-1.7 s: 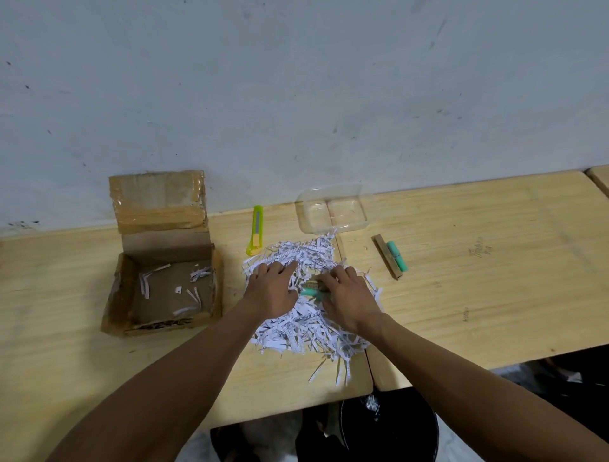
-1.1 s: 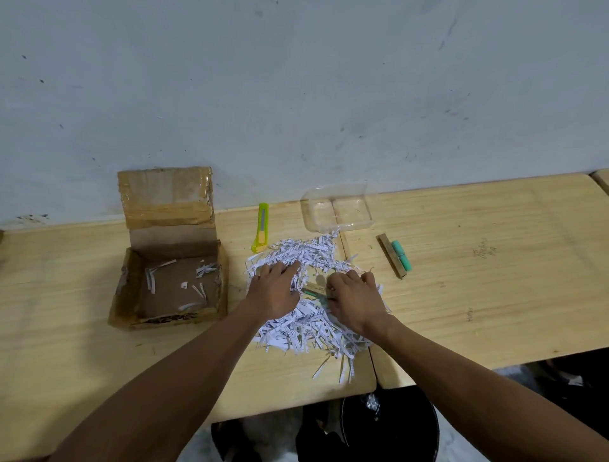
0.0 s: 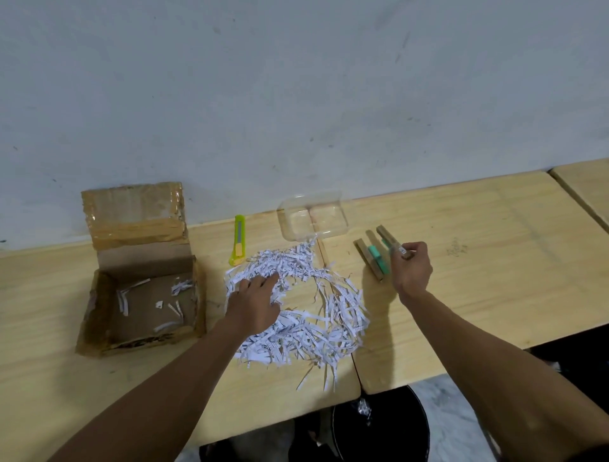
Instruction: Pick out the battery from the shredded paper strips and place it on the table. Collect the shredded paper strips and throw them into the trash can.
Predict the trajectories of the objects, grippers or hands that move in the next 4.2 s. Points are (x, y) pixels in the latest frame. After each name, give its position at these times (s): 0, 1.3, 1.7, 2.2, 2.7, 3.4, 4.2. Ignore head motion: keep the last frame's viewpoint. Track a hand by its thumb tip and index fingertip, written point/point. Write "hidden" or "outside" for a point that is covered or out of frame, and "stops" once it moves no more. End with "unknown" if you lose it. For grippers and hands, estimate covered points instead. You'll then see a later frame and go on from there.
green battery with brown cardboard strip: (393, 244) (385, 254) stops
pile of shredded paper strips: (300, 312) (288, 306) (289, 303) (293, 315) (290, 321) (295, 288) (442, 396)
left hand: (276, 302)/(274, 272) (282, 305)/(261, 279) (276, 304)/(251, 275) (277, 297)/(262, 274) (270, 292)/(272, 278) (267, 249)/(274, 232) (451, 391)/(464, 368)
right hand: (398, 249)/(403, 250) (316, 298)/(326, 274) (314, 270)/(318, 253) (294, 291)/(291, 269) (290, 286)/(284, 274) (299, 242)/(284, 228) (506, 420)/(484, 379)

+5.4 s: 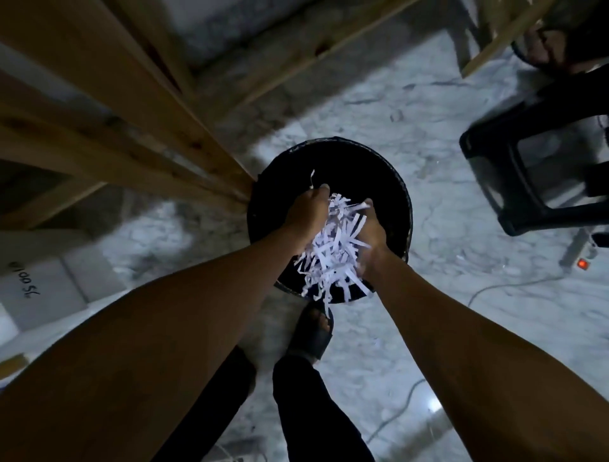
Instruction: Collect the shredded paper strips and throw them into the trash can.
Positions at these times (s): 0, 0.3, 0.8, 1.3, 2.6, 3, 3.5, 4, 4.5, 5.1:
pile of shredded paper strips: (334, 248) (319, 223) stops
left hand: (326, 188)/(329, 214) (317, 175)/(324, 195) (211, 165)/(264, 187) unknown
right hand: (361, 204)/(341, 214) (383, 189)/(366, 203) (392, 185)/(346, 187) unknown

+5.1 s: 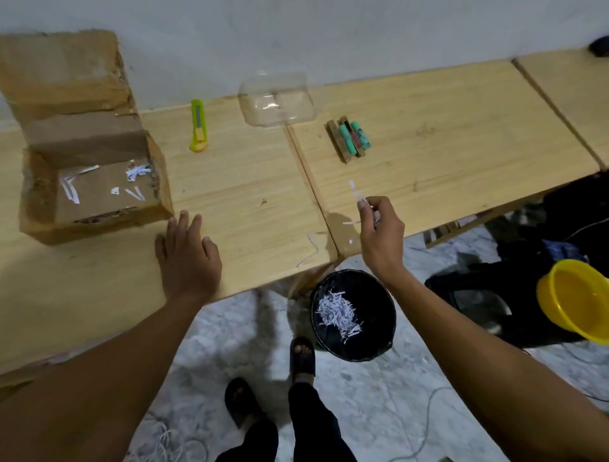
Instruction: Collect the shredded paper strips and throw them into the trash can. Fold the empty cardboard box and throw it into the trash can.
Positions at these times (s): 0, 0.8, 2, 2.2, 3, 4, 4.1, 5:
small bunch of paper strips: (366, 205) (312, 261) (305, 253) (345, 268) (360, 296) hidden hidden hidden
left hand: (205, 242)/(196, 221) (206, 241)/(194, 218) (209, 242)/(198, 219) (236, 247)/(225, 222) (302, 225)/(294, 201) (302, 227)/(293, 201) (297, 230)/(291, 201) (249, 180)/(232, 161)
right hand: (364, 202)/(361, 208) (321, 265)/(306, 244) (309, 252)/(309, 254) (343, 277)/(343, 277) (359, 297)/(361, 296) (374, 263)/(372, 250) (368, 248)/(366, 236) (333, 141)/(342, 121)

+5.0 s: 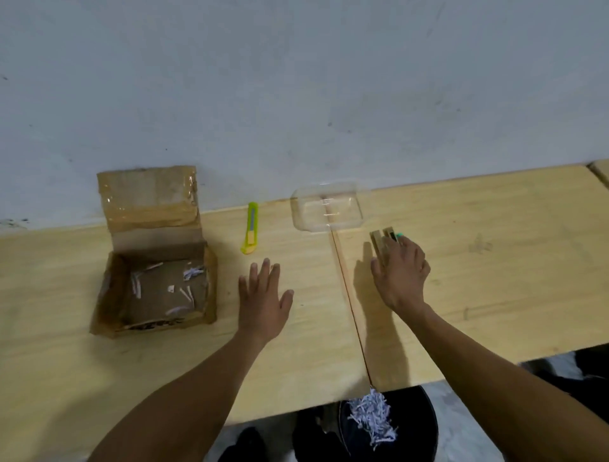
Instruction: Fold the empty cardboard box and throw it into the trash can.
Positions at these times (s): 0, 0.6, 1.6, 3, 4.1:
brown cardboard box: hidden hidden (187, 267) (186, 277) (424, 360)
left hand: (289, 290)/(276, 266) (288, 286)/(275, 262) (133, 288)/(105, 269) (117, 304)/(103, 276) (403, 397)/(385, 342)
right hand: (376, 261)/(388, 241) (373, 248)/(392, 226) (191, 272)/(210, 248) (184, 285)/(196, 253) (492, 417)/(512, 381)

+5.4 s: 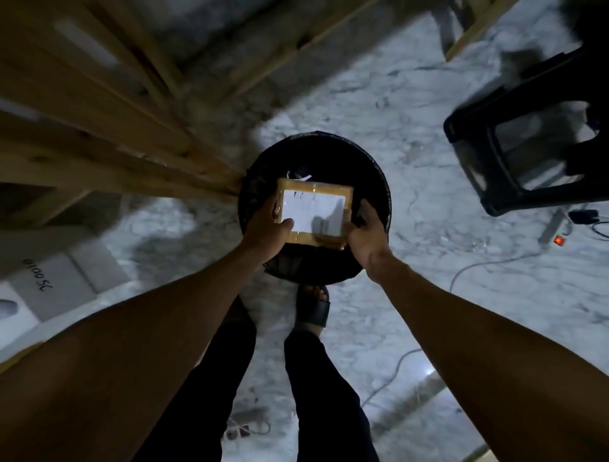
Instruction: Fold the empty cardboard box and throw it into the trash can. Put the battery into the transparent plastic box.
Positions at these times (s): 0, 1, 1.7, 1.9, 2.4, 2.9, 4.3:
brown cardboard box: (314, 212) (298, 225) (298, 225) (298, 225) (298, 225) (298, 225) hidden

